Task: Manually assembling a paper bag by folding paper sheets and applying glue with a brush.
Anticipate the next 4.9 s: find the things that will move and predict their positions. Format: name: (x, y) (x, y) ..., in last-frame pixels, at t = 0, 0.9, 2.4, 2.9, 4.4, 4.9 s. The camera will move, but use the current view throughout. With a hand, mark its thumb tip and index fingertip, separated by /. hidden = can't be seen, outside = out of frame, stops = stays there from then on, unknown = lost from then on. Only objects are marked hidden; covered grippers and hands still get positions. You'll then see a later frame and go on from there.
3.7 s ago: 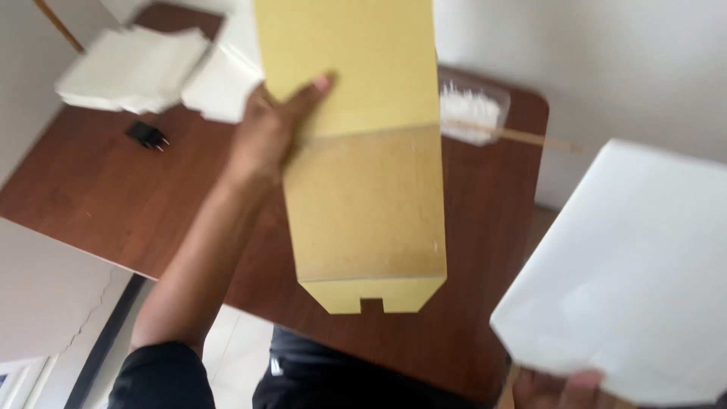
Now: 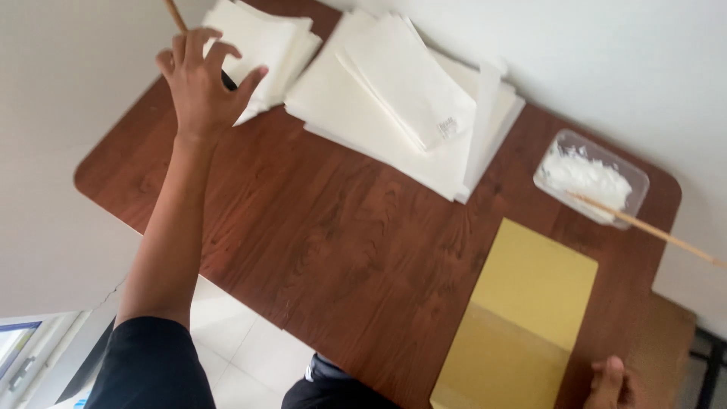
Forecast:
bundle of narrow white papers: (407, 82) (409, 78) (452, 71) (407, 306) (708, 258) (482, 40)
white paper sheet: (381, 125) (381, 125) (421, 150) (419, 101) (382, 93) (382, 307)
left hand: (268, 69)/(239, 60) (386, 58)/(344, 38) (407, 74)/(406, 27) (335, 308)/(322, 286) (411, 125)/(392, 138) (365, 340)/(398, 322)
right hand: (617, 360)/(593, 373) (577, 327)/(559, 336) (486, 175)/(469, 170) (484, 345)/(485, 263) outside (528, 93)/(529, 95)

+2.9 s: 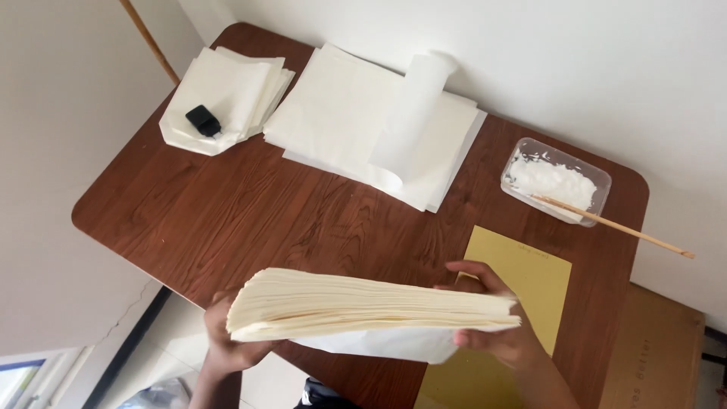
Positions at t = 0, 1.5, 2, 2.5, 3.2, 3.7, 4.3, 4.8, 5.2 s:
yellow cardboard template: (505, 312) (505, 312) (505, 312) (505, 312) (494, 348) outside outside (533, 358) (522, 320)
bundle of narrow white papers: (375, 309) (657, 244) (412, 64) (361, 110) (382, 133) stops
white paper sheet: (369, 119) (338, 116) (351, 314) (350, 302) (384, 309) (405, 357) (448, 396) (455, 367) (460, 350)
left hand: (305, 315)/(291, 294) (373, 142)/(358, 155) (345, 350)/(373, 329) (354, 364)/(371, 332) (388, 367)/(387, 340) (398, 382)/(405, 368) outside (428, 364)/(435, 339) (435, 358)/(432, 328)
right hand: (454, 344)/(453, 266) outside/(717, 296) (464, 105)/(467, 106) (417, 122)/(421, 128) outside outside outside outside (546, 395)/(542, 379)

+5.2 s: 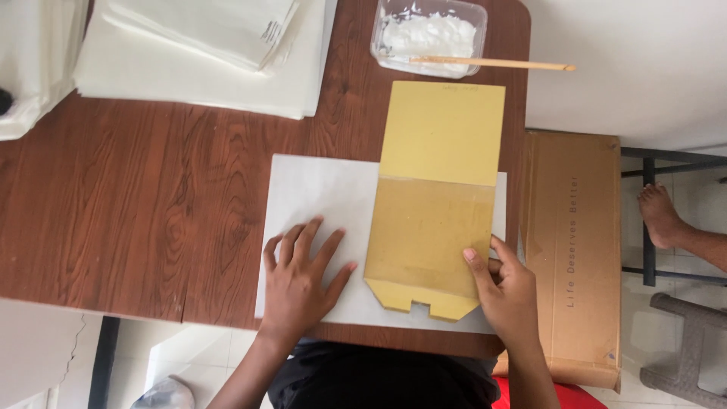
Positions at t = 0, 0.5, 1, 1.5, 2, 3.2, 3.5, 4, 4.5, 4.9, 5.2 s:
yellow cardboard template: (437, 193) (428, 186) (425, 187) (428, 181) (424, 181) stops
white paper sheet: (366, 242) (357, 239) (357, 239) (357, 239) (357, 239) (357, 239) (357, 239) (357, 239) (357, 239) (346, 243) (342, 250)
left hand: (353, 260)/(341, 232) (352, 264)/(342, 216) (349, 268)/(342, 218) (350, 271)/(339, 219) (348, 271)/(337, 219) (342, 272)/(342, 225) (343, 273)/(343, 226) (343, 276)/(343, 227) (266, 281)/(222, 259) (291, 295)/(259, 293) (297, 300)/(268, 295)
right hand: (467, 253)/(465, 239) (448, 256)/(459, 225) (452, 264)/(459, 225) (451, 257)/(464, 224) (450, 252)/(462, 226) (436, 300)/(443, 286) (436, 300)/(442, 287) (434, 302)/(442, 289) (440, 297)/(441, 294) (436, 297)/(441, 297) (429, 302)/(442, 292)

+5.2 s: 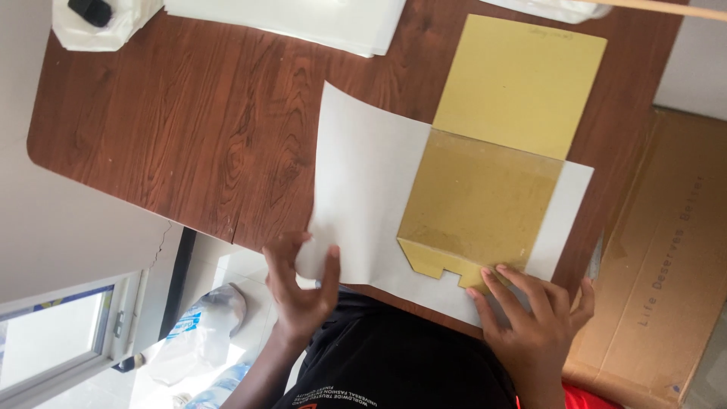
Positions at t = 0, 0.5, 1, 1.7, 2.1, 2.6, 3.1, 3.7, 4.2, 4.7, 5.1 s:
yellow cardboard template: (495, 151) (495, 151) (495, 151) (495, 151) (495, 151) (495, 151) (477, 133) (473, 142) (474, 147) (457, 141) (454, 138)
white paper sheet: (386, 210) (474, 227) (477, 226) (451, 231) (449, 232) (458, 235) (462, 235) (453, 244) (443, 245) (435, 237) (438, 237)
left hand: (332, 250)/(306, 239) (466, 304)/(496, 299) (490, 334)/(503, 302) (445, 195)/(420, 157) (448, 203)/(421, 161) (407, 203)/(422, 168) (410, 209)/(424, 166) (408, 177)/(413, 169) (382, 173)/(391, 174) (360, 162)/(371, 173) (364, 157)/(381, 168)
right hand: (471, 284)/(488, 277) (497, 292)/(505, 282) (549, 255)/(557, 235) (517, 239)/(539, 221) (514, 228)/(534, 218) (489, 228)/(499, 204) (543, 100)/(581, 88) (559, 101)/(550, 101) (580, 112)/(568, 111) (492, 167)/(525, 97) (489, 159)/(495, 139)

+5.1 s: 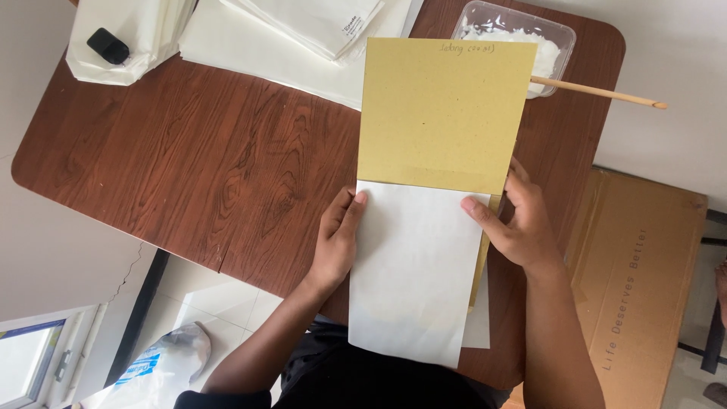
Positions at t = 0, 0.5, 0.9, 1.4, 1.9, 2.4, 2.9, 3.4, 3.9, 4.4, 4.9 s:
yellow cardboard template: (433, 182) (434, 182) (419, 178) (407, 178) (409, 175) (423, 178) stops
white paper sheet: (417, 270) (419, 269) (408, 266) (394, 268) (396, 265) (411, 265) (408, 259) (399, 254) (399, 255) (399, 253) (393, 263)
left hand: (352, 194)/(367, 204) (362, 190)/(370, 206) (352, 184)/(360, 197) (344, 179)/(344, 195) (363, 179)/(349, 199) (386, 182)/(386, 179) (374, 202)/(387, 176) (361, 197)/(374, 168) (354, 195)/(371, 173) (361, 197)/(366, 178) (365, 193)/(371, 182)
right hand: (463, 200)/(468, 184) (474, 201)/(466, 189) (465, 195)/(471, 189) (485, 206)/(478, 189) (489, 207)/(486, 184) (493, 206)/(488, 184) (428, 255)/(422, 225) (436, 245)/(448, 215) (455, 233)/(468, 216) (461, 257)/(484, 236) (460, 264)/(460, 253)

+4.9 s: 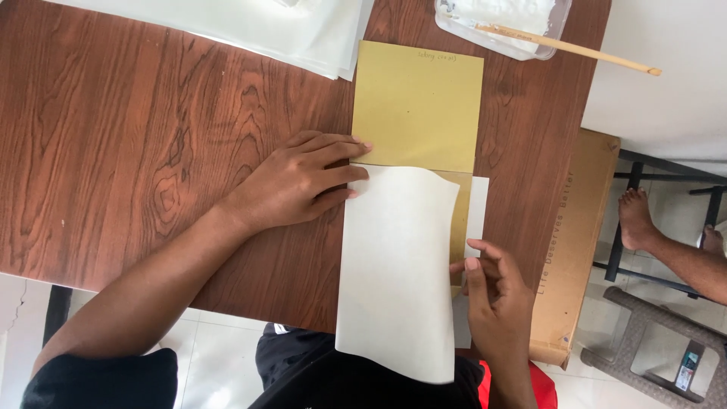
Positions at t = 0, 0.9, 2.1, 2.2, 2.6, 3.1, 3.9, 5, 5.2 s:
white paper sheet: (399, 267) (411, 259) (414, 253) (415, 251) (412, 252) (411, 244) (412, 254) (418, 259) (417, 257)
left hand: (354, 188)/(361, 175) (360, 195)/(366, 175) (361, 219)/(368, 170) (363, 219)/(368, 173) (358, 210)/(364, 174) (363, 221)/(361, 175) (360, 223)/(364, 174) (361, 217)/(367, 171) (364, 217)/(369, 175)
right hand: (471, 259)/(466, 245) (459, 259)/(457, 236) (417, 243)/(422, 198) (418, 240)/(420, 201) (374, 312)/(341, 251) (386, 350)/(341, 298) (401, 395)/(354, 377) (401, 278)/(379, 221) (423, 245)/(419, 191)

